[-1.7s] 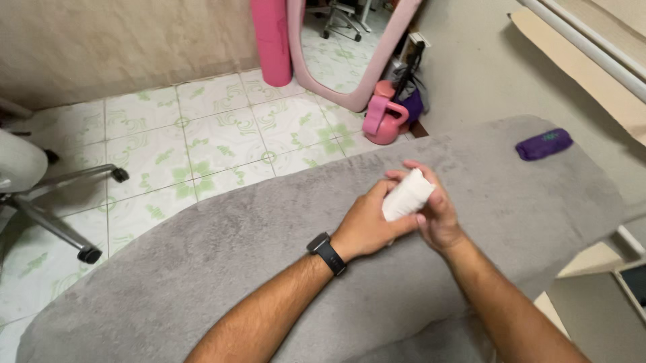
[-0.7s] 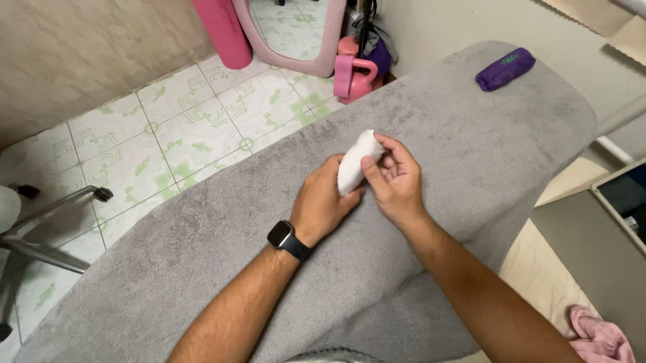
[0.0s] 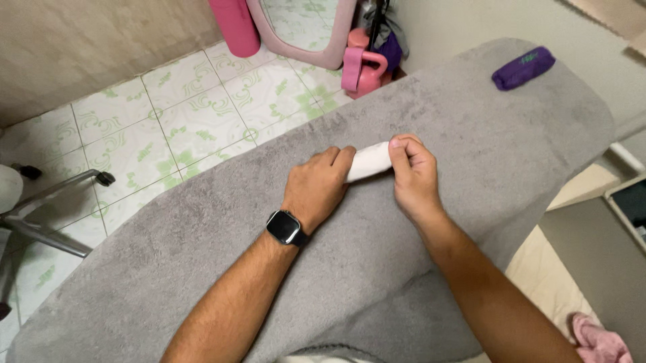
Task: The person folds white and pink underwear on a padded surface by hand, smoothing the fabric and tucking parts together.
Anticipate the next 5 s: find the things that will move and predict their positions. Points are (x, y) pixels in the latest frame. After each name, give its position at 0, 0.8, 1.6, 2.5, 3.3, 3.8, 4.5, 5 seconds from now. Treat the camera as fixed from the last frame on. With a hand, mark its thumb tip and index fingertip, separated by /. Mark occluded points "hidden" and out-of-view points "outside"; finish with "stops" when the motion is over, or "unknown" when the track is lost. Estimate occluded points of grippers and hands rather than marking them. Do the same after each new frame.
rolled white underwear: (369, 160) (349, 170) (445, 183) (613, 206) (523, 114) (512, 82) (555, 77) (555, 77)
pink underwear: (600, 341) (600, 341) (600, 341) (600, 341) (600, 341) (600, 341) (600, 341) outside
rolled purple underwear: (523, 68) (523, 68) (523, 68) (523, 68) (497, 66) (494, 67) (530, 60) (530, 60)
left hand: (340, 175)/(350, 155) (350, 188)/(345, 165) (416, 199)/(399, 182) (552, 206)/(584, 175) (482, 92)/(483, 60) (467, 94)/(479, 65) (545, 252)/(560, 209) outside
right hand: (392, 145)/(386, 150) (360, 188)/(355, 161) (429, 184)/(427, 158) (546, 206)/(573, 184) (492, 139)/(516, 116) (475, 117)/(508, 88) (562, 323)/(574, 301) outside

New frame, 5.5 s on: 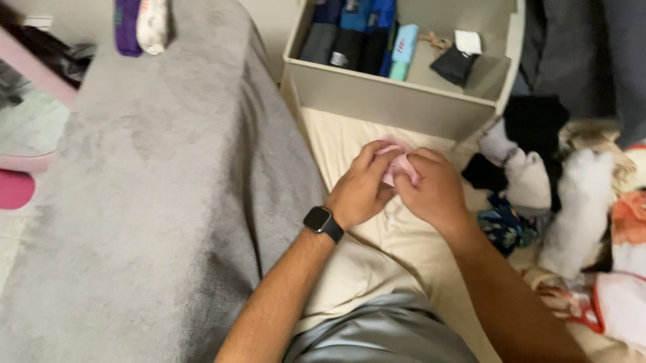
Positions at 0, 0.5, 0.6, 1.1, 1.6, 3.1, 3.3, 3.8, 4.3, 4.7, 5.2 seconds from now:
pink underwear: (398, 164) (321, 172) (277, 181) (42, 193) (32, 241) (7, 245) (8, 247) outside outside outside outside
left hand: (393, 193)/(399, 149) (328, 150)/(326, 116) (281, 136)/(282, 121) outside outside outside outside outside outside outside outside
right hand: (398, 173)/(399, 166) (329, 125)/(334, 127) (295, 116)/(284, 104) (215, 104)/(177, 88) (88, 165)/(66, 161) (63, 140)/(52, 132) (66, 148)/(57, 141) outside (27, 85)/(28, 86) outside (101, 143)/(96, 131)

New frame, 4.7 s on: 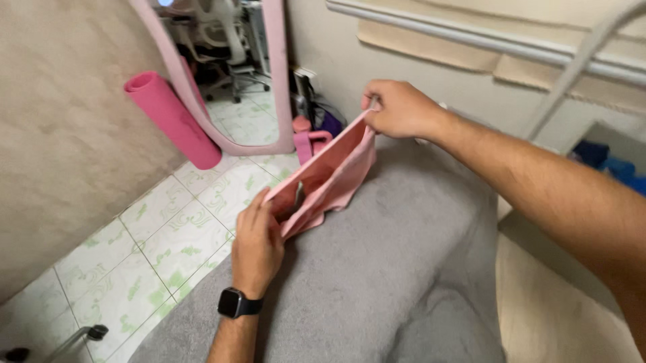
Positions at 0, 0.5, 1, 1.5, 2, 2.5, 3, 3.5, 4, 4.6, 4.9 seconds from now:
pink underwear: (325, 182) (338, 201) (371, 208) (364, 258) (352, 241) (340, 189) (362, 270) (348, 256) (349, 247) stops
left hand: (274, 222)/(271, 199) (262, 215)/(269, 208) (264, 224)/(259, 227) (278, 247)/(280, 242) (259, 233)/(264, 224) (244, 189)/(240, 188) (242, 232)/(246, 229) (272, 230)/(270, 215) (285, 219)/(273, 209) (280, 249)/(259, 236) (279, 250)/(261, 236)
right hand: (372, 120)/(369, 113) (413, 186)/(412, 176) (469, 172)/(466, 165) (439, 218)/(428, 207) (425, 194)/(425, 185) (445, 175)/(429, 173) (458, 214)/(453, 207) (397, 213)/(393, 199) (398, 196)/(396, 189) (292, 210)/(296, 194) (285, 223)/(290, 217)

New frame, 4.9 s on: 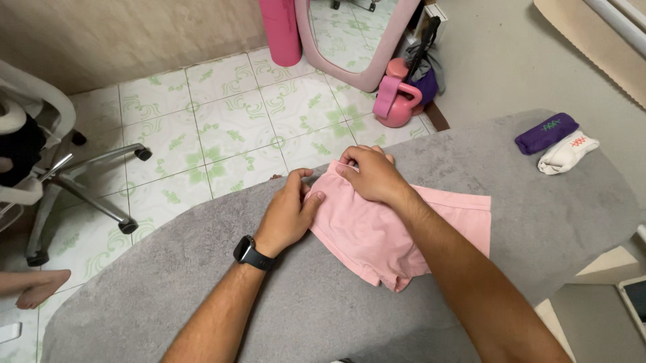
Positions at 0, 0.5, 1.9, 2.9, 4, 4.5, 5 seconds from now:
pink underwear: (389, 230) (390, 230) (400, 221) (400, 221) (399, 226) stops
left hand: (321, 197)/(309, 173) (319, 199)/(311, 182) (380, 279)/(369, 266) (373, 283)/(365, 258) (373, 291)/(372, 271) (330, 173)/(322, 150) (341, 165)/(344, 153)
right hand: (338, 170)/(344, 167) (357, 184)/(367, 170) (392, 285)/(403, 282) (402, 284)/(398, 274) (403, 291)/(397, 294) (479, 213)/(511, 191) (486, 204)/(487, 195)

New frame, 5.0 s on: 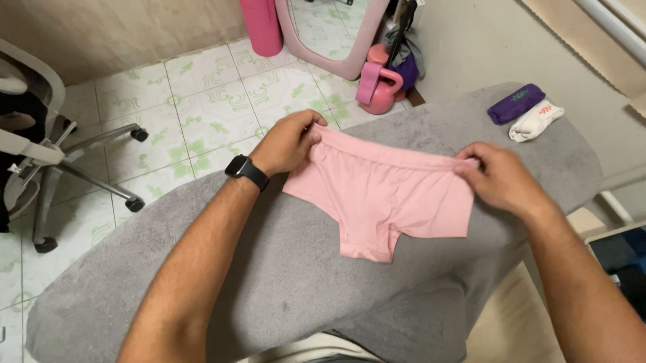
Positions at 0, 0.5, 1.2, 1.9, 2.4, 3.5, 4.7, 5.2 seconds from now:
pink underwear: (380, 194) (426, 109) (376, 217) (374, 217) (379, 208) (378, 215) (379, 208) (389, 204)
left hand: (320, 136)/(322, 124) (307, 87)/(311, 76) (304, 167)/(304, 159) (305, 170)/(303, 166) (338, 170)/(346, 166) (430, 141)/(437, 141) (342, 200)/(351, 180) (375, 205)/(384, 174)
right hand: (456, 166)/(457, 159) (558, 112)/(567, 104) (439, 168)/(438, 162) (442, 167)/(444, 164) (440, 180)/(451, 168) (474, 209)/(481, 210) (400, 261)/(410, 253) (404, 262)/(401, 277)

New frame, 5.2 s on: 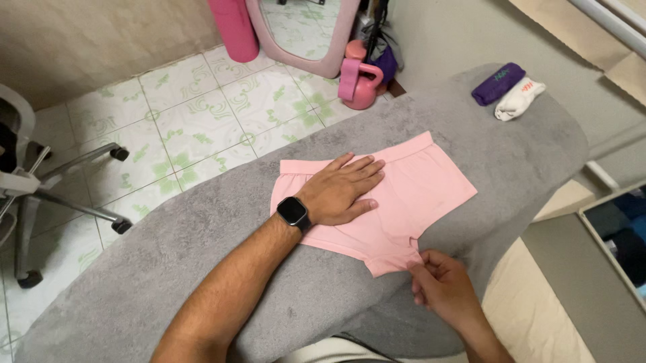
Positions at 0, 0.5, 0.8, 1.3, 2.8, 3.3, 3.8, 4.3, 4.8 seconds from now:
pink underwear: (389, 202) (388, 208) (387, 206) (383, 212) (363, 202) (372, 208) (390, 202) (389, 199) (379, 208)
left hand: (375, 205)/(381, 172) (381, 230)/(382, 171) (380, 229)/(381, 167) (376, 238)/(380, 171) (291, 177)/(277, 154) (286, 179)/(290, 162) (295, 179)/(302, 174) (365, 173)/(360, 152) (350, 181)/(355, 158)
right hand: (410, 259)/(409, 274) (411, 252)/(419, 276) (421, 269)/(424, 292) (420, 272)/(418, 296) (367, 206)/(373, 156) (268, 247)/(282, 231) (314, 226)/(313, 220) (386, 225)/(380, 220) (363, 189)/(371, 171)

